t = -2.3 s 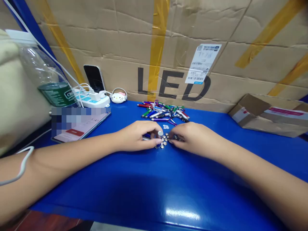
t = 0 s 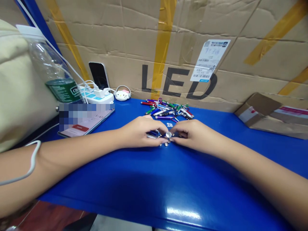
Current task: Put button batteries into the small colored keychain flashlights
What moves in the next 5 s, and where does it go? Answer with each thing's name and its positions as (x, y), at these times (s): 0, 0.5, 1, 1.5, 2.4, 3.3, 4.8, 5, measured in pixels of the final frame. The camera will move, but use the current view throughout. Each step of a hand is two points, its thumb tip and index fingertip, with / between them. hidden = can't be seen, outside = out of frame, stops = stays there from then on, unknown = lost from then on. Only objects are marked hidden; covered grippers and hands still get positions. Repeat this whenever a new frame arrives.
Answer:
right hand: (173, 138)/(169, 139) (172, 132)/(170, 135) (180, 136)/(177, 140) (177, 138)/(175, 139) (178, 149)/(177, 150) (174, 129)/(171, 126) (178, 133)/(181, 138) (178, 133)/(181, 137)

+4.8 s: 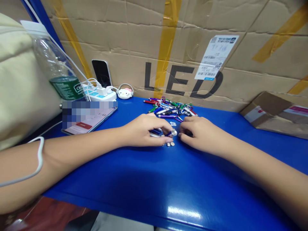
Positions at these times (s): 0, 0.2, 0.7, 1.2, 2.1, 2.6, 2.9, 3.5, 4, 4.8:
silver flashlight end cap: hidden hidden hidden hidden hidden (189, 128) (189, 128) (177, 128) (181, 122) (182, 129)
silver button battery: hidden hidden (181, 134) (173, 132) hidden hidden hidden hidden hidden hidden
left hand: (170, 140)/(172, 136) (171, 140)/(172, 136) (170, 141)/(172, 136) (170, 141)/(170, 137) (170, 140)/(173, 137) (171, 141)/(173, 138) (170, 142)/(173, 138) (170, 138)/(174, 134) (170, 135)/(174, 131) (168, 137)/(175, 125)
right hand: (181, 132)/(184, 137) (182, 132)/(185, 136) (182, 134)/(181, 136) (177, 135)/(172, 131) (186, 132)/(185, 132) (192, 128)/(192, 130) (191, 130)/(195, 133) (181, 130)/(183, 133) (183, 124)/(186, 127) (182, 135)/(183, 138)

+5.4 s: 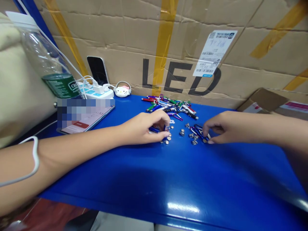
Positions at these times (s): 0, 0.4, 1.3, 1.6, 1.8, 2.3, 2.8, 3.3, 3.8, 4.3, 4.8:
blue keychain flashlight: (164, 128) (164, 128) (166, 132) (166, 133) (166, 131) (168, 133) (167, 132) (166, 133) (167, 133) (169, 134) (165, 131)
left hand: (167, 135)/(167, 128) (169, 137)/(172, 118) (167, 141)/(178, 115) (167, 141)/(178, 116) (167, 140)/(177, 116) (168, 142)/(175, 124) (168, 143)/(176, 121) (168, 143)/(177, 119) (168, 143)/(175, 123) (168, 142)/(174, 136) (169, 137)/(175, 133)
right hand: (212, 136)/(207, 142) (206, 134)/(204, 137) (177, 134)/(168, 130) (179, 130)/(169, 127) (184, 119)/(180, 120) (173, 122)/(174, 125) (180, 122)/(178, 124) (175, 132)/(171, 134) (185, 133)/(185, 133) (187, 128)/(185, 131) (184, 131)/(182, 133)

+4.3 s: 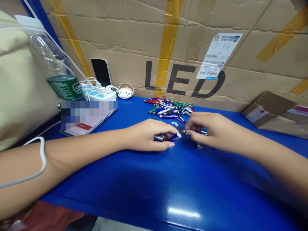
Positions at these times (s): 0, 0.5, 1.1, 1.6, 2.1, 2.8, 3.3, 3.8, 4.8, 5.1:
blue keychain flashlight: (173, 137) (169, 134) (169, 129) (168, 129) (170, 129) (177, 137) (178, 133) (175, 133) (171, 126) (171, 127)
silver flashlight end cap: (185, 132) (182, 134) (178, 128) (177, 128) (180, 128) (187, 137) (189, 132) (187, 132) (179, 127) (179, 128)
left hand: (172, 146)/(178, 140) (173, 140)/(179, 137) (172, 134)/(175, 130) (169, 128)/(172, 127) (173, 132)/(175, 131) (179, 142)/(180, 139) (181, 138)/(187, 130) (180, 136)/(187, 130) (170, 126)/(173, 128) (169, 127)/(174, 130)
right hand: (192, 132)/(189, 134) (188, 135)/(187, 137) (182, 129)/(183, 133) (176, 125)/(183, 138) (180, 125)/(185, 133) (185, 119)/(191, 136) (190, 113)/(190, 129) (191, 111)/(189, 119) (179, 129)/(184, 139) (179, 124)/(186, 139)

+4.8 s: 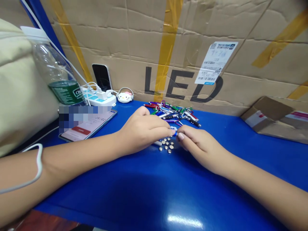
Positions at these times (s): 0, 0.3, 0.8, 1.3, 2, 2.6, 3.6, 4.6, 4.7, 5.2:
blue keychain flashlight: (169, 132) (170, 133) (169, 132) (167, 131) (166, 130) (168, 126) (162, 129) (165, 128) (164, 125) hidden
silver flashlight end cap: (177, 133) (177, 133) (177, 132) (177, 131) (177, 131) (176, 127) (167, 129) (171, 128) (170, 124) hidden
metal keychain clip: hidden hidden hidden hidden hidden (202, 138) (173, 136) (177, 130) (178, 126) hidden
left hand: (168, 132)/(171, 134) (168, 134)/(173, 136) (172, 135)/(175, 133) (172, 129)/(173, 134) (172, 133)/(173, 130) (167, 129)/(176, 123) (172, 132)/(166, 136) (175, 130)/(172, 134) (171, 127)/(170, 128) (147, 111)/(152, 105)
right hand: (177, 135)/(182, 145) (177, 130)/(184, 145) (176, 128)/(184, 142) (178, 129)/(184, 141) (187, 121)/(191, 135) (201, 139)/(211, 145) (175, 139)/(178, 141) (180, 133)/(183, 133) (181, 131)/(183, 130) (182, 133)/(179, 133)

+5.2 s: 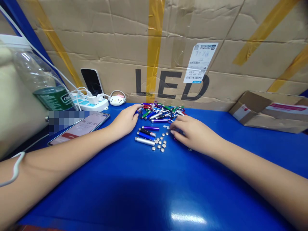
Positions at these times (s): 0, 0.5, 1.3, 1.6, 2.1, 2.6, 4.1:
left hand: (139, 113)/(144, 106) (148, 119)/(149, 113) (158, 129)/(160, 125) (163, 134)/(165, 130) (162, 134)/(166, 130) (160, 132)/(165, 130) (154, 126)/(159, 125)
right hand: (173, 131)/(171, 131) (169, 135)/(166, 134) (171, 128)/(170, 130) (170, 127)/(169, 129) (168, 133)/(165, 131) (168, 135)/(164, 131) (169, 129)/(169, 127)

